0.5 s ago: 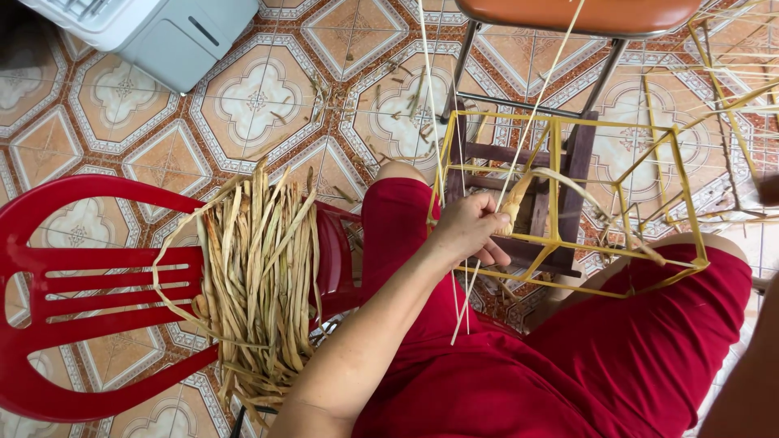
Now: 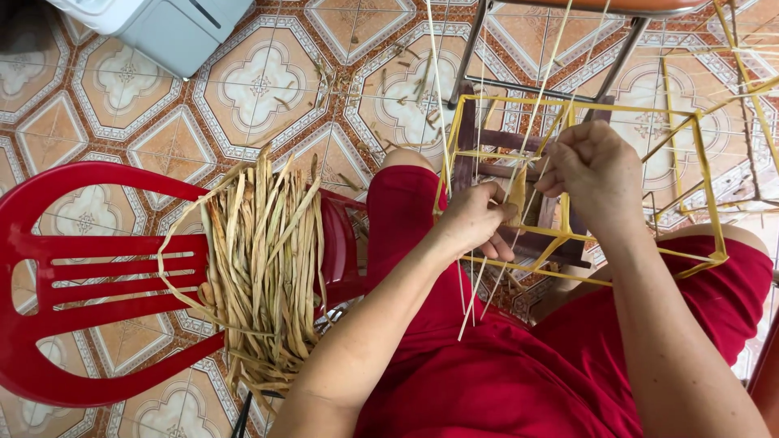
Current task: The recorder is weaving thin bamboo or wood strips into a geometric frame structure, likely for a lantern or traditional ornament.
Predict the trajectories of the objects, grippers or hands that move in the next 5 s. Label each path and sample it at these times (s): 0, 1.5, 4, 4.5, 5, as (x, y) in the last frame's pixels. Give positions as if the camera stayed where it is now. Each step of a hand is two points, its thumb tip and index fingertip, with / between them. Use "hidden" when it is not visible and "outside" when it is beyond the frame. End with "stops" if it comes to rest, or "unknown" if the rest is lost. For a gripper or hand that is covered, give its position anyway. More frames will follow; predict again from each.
flat dried fiber strip: (521, 183) (545, 239) (544, 167) (548, 166) (560, 153)
thin pale bamboo stick: (517, 168) (514, 170) (485, 166) stops
thin pale bamboo stick: (545, 164) (539, 164) (522, 147) (524, 148) (526, 156)
left hand: (513, 206)/(511, 210) (520, 225)/(520, 216) (526, 213)/(520, 221) (526, 211)/(523, 214) (530, 212)/(528, 213)
right hand: (555, 144)/(559, 146) (566, 239)/(558, 263) unknown

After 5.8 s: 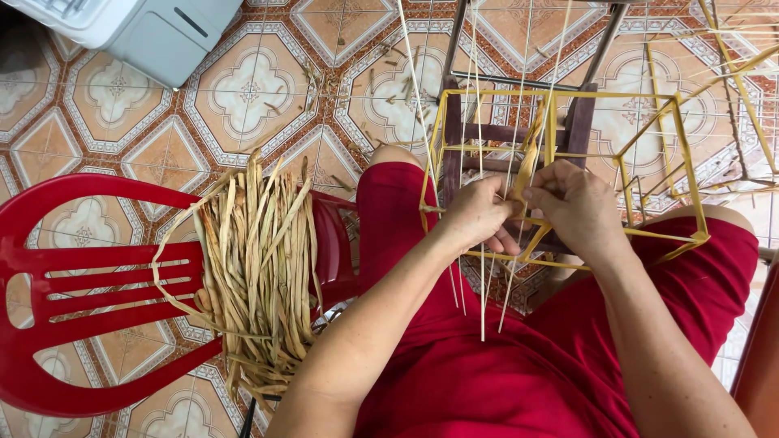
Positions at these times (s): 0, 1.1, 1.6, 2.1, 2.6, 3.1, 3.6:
flat dried fiber strip: (529, 158) (537, 238) (553, 171) (532, 239) (608, 275) (578, 206) (550, 234)
thin pale bamboo stick: (481, 170) (479, 162) (485, 157) (491, 156) (517, 156) (509, 158) (508, 156)
thin pale bamboo stick: (512, 152) (518, 149) (515, 148) (534, 147) (530, 143) (523, 145) (517, 143)
thin pale bamboo stick: (534, 168) (527, 171) (517, 171) (535, 169) (522, 165) (562, 175) hidden
left hand: (518, 204)/(519, 201) (522, 206)/(520, 213) (536, 210)/(517, 210) (524, 213)/(520, 229) (523, 211)/(528, 195) (541, 226)/(539, 195) (538, 228)/(528, 231)
right hand: (529, 192)/(535, 187) (550, 248)/(536, 254) (609, 162)/(576, 162) (526, 257)/(537, 230) (597, 224)/(570, 231) (565, 179)/(544, 182) (578, 252)/(560, 253)

